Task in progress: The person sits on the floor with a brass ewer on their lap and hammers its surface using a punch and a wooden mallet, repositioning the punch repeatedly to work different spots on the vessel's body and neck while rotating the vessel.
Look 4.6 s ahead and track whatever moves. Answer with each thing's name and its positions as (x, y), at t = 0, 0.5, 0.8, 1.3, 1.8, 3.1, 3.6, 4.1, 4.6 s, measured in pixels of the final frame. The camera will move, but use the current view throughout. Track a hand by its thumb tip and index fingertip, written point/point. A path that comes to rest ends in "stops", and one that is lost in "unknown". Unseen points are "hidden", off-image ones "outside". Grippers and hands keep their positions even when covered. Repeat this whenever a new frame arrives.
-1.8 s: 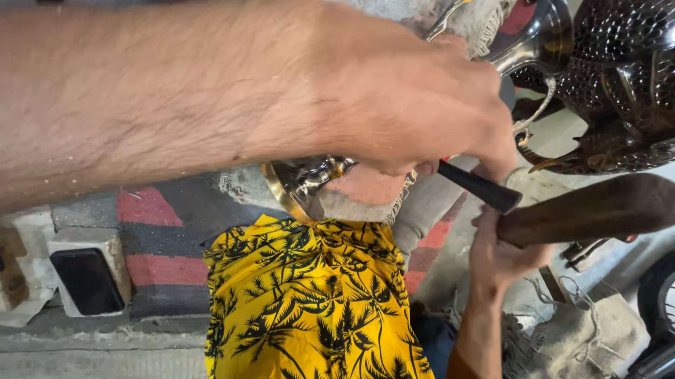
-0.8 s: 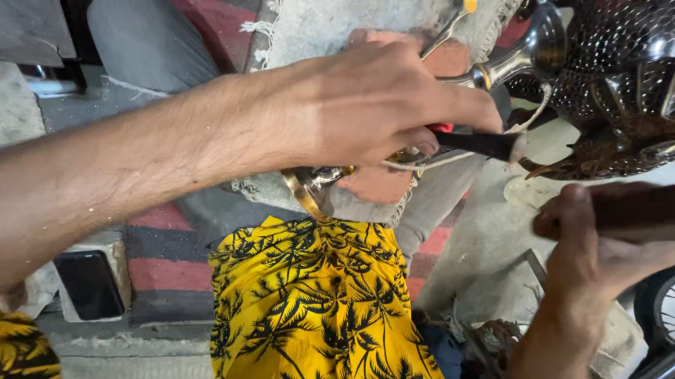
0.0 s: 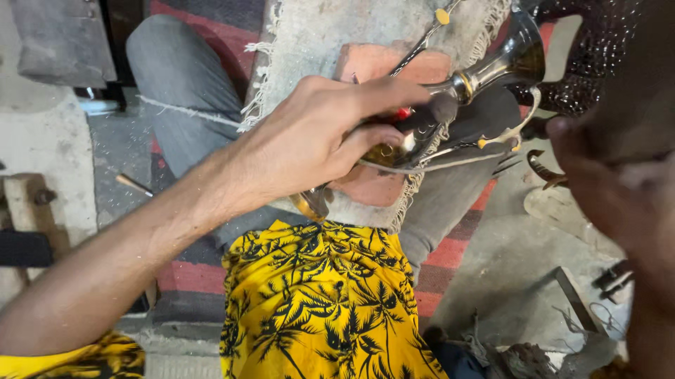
metal punch with red band: (424, 116) (383, 115) (374, 115) (429, 118) (445, 146) (420, 216) (446, 221) (306, 164) (115, 30)
wooden mallet stick: (638, 95) (552, 62) (447, 62) (643, 124) (631, 215) (495, 297) (524, 243) (575, 119) (466, 115)
thin white cord: (395, 169) (395, 169) (395, 169) (395, 169) (395, 169) hidden hidden (362, 186) (331, 159)
left hand: (395, 135)/(422, 94) (383, 139)/(380, 103) (376, 139)/(365, 104) (402, 141)/(432, 92) (412, 157)/(468, 131) (404, 163)/(438, 171) (420, 155)/(458, 157) (322, 184)/(314, 150) (143, 55)/(121, 16)
right hand: (549, 136)/(574, 136) (537, 94)/(549, 73) (548, 94)/(536, 65) (543, 166)/(576, 133) (563, 215)/(568, 216) (471, 230)/(485, 243) (463, 218)/(480, 223) (507, 111)/(538, 113) (425, 186)/(450, 168)

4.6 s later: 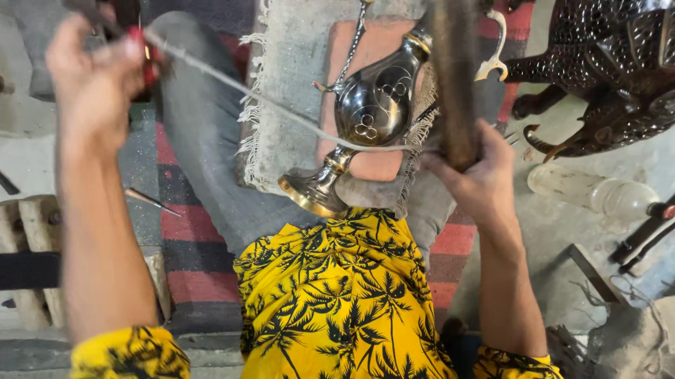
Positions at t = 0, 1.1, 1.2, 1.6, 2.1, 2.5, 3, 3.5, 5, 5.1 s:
metal punch with red band: (111, 26) (342, 65) (343, 66) (361, 53) (389, 53) (426, 65) (430, 86) (447, 116) (352, 6) (358, 12)
wooden mallet stick: (456, 79) outside outside (357, 11) outside (607, 37) (618, 108) (570, 180) (566, 100) (585, 69)
thin white cord: (327, 137) (362, 150) stops
left hand: (138, 49)/(116, 14) (357, 90)/(333, 48) (357, 91)/(333, 50) (368, 85)/(354, 39) (380, 91)/(376, 37) (399, 95)/(428, 36) (398, 114)/(439, 63) (395, 116)/(468, 102) (355, 37)/outside (345, 52)/outside
right hand: (423, 156)/(446, 134) (505, 65)/(496, 46) (514, 62)/(505, 43) (522, 62)/(511, 40) (534, 67)/(527, 41) (550, 98)/(552, 102) (554, 121)/(573, 108) (494, 181)/(519, 178) (506, 137)/(521, 122) (518, 110)/(535, 96)

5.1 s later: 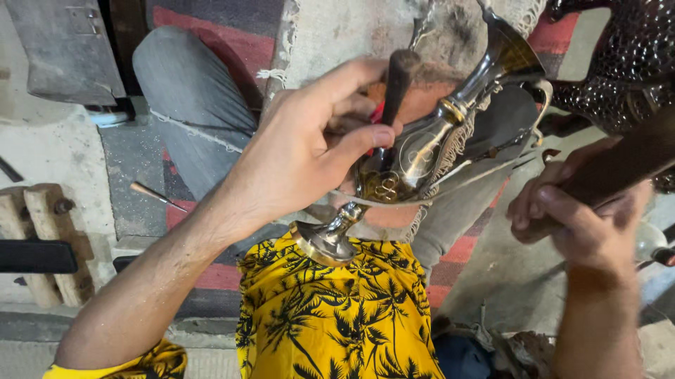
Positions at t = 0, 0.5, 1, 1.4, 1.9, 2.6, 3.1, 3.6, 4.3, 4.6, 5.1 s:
metal punch with red band: (392, 103) (385, 117) (346, 106) (358, 89) (356, 86) (379, 92) (410, 126) (427, 186) (455, 122) (456, 158) (453, 151)
wooden mallet stick: (612, 171) (459, 74) (504, 2) (429, 1) outside outside (505, 106) (644, 254) (578, 235) (631, 216) (569, 214)
left hand: (375, 141)/(388, 80) (370, 140)/(384, 103) (362, 131)/(344, 99) (370, 122)/(355, 71) (369, 117)/(355, 68) (378, 125)/(375, 74) (392, 151)/(414, 112) (381, 180)/(454, 178) (411, 137)/(471, 117) (397, 148)/(483, 163) (388, 124)/(469, 144)
right hand: (538, 193)/(557, 183) (547, 106)/(545, 91) (538, 79)/(528, 59) (551, 71)/(535, 47) (537, 58)/(515, 29) (551, 61)/(544, 26) (565, 138)/(587, 86) (520, 199)/(544, 213) (473, 198)/(488, 202) (526, 201)/(537, 207) (520, 215)/(544, 204)

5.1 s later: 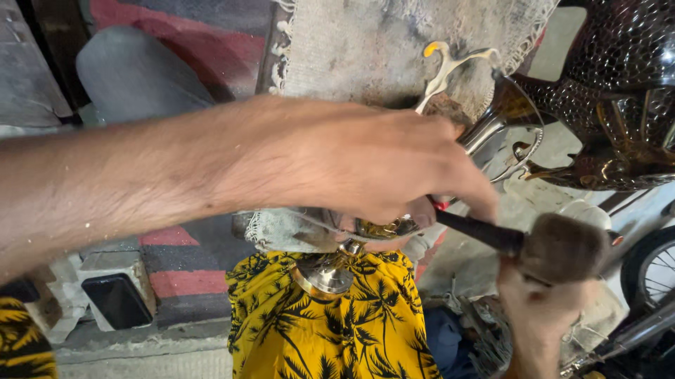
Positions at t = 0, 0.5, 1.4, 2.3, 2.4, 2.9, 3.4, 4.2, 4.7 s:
metal punch with red band: (475, 230) (461, 179) (400, 148) (468, 203) (475, 218) (454, 262) (446, 269) (435, 195) (423, 204)
wooden mallet stick: (561, 251) (550, 171) (465, 77) (637, 221) (578, 248) (548, 315) (592, 347) (628, 233) (495, 131)
left hand: (408, 193)/(490, 224) (426, 203)/(463, 178) (408, 182)/(398, 139) (426, 215)/(492, 197) (435, 225)/(504, 214) (393, 232)/(469, 255) (387, 236)/(460, 266) (413, 225)/(454, 159) (415, 228)/(422, 187)
right hand: (516, 247)/(539, 239) (539, 225)/(569, 228) (544, 110)/(546, 92) (573, 212)/(577, 231) (555, 240)/(565, 245) (493, 263)/(502, 275) (515, 264)/(533, 271) (564, 246)/(584, 228) (569, 195)/(575, 172)

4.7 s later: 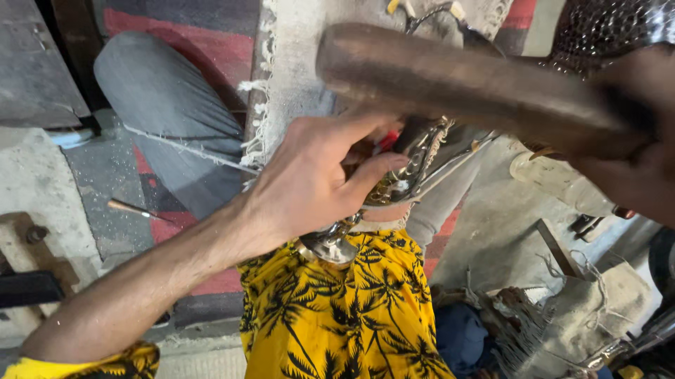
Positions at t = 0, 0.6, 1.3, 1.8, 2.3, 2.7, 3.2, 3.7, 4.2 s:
metal punch with red band: (403, 139) (449, 185) (424, 230) (450, 199) (436, 228) (436, 218) (347, 184) (249, 195) (121, 153)
wooden mallet stick: (480, 89) (614, 216) (580, 314) (582, 271) (581, 314) (584, 312) (544, 164) (485, 144) (401, 176)
thin white cord: (380, 207) (380, 207) (380, 207) (380, 207) (380, 207) (380, 207) (368, 207) (362, 226) (333, 190)
left hand: (398, 165)/(401, 121) (385, 181)/(467, 170) (375, 194)/(428, 228) (398, 178)/(472, 205) (400, 184)/(458, 219) (404, 188)/(461, 223) (334, 198)/(355, 164) (257, 214)/(249, 187) (156, 172)/(122, 140)
right hand: (558, 142)/(563, 120) (522, 206)/(539, 208) (493, 241)/(500, 248) (481, 231)/(508, 236) (492, 237)/(513, 248) (501, 232)/(519, 246) (434, 204)/(445, 197) (426, 211)/(441, 196) (418, 224)/(441, 216)

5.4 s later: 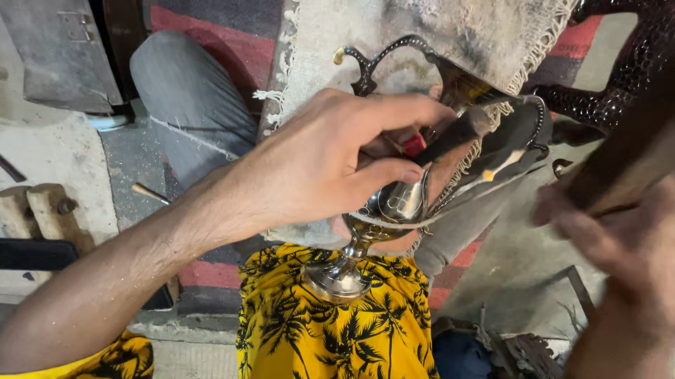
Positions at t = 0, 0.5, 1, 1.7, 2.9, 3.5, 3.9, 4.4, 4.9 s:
metal punch with red band: (443, 142) (441, 156) (446, 189) (423, 166) (348, 148) (405, 154) (407, 148) (420, 166) (431, 220)
wooden mallet stick: (628, 147) (534, 115) (620, 145) (626, 116) (503, 38) (578, 56) (628, 69) (494, 111) (643, 217)
left hand: (404, 173)/(440, 114) (412, 175)/(449, 126) (402, 202)/(453, 168) (389, 189)/(421, 146) (365, 182)/(349, 134) (385, 192)/(399, 125) (392, 188)/(408, 122) (398, 197)/(414, 138) (388, 224)/(446, 210)
right hand: (549, 199)/(560, 197) (559, 191)/(574, 191) (530, 210)/(559, 215) (538, 185)/(557, 172) (509, 76)/(508, 40) (553, 131)/(554, 103) (545, 131)/(543, 104) (543, 178)/(549, 158) (529, 236)/(575, 220)

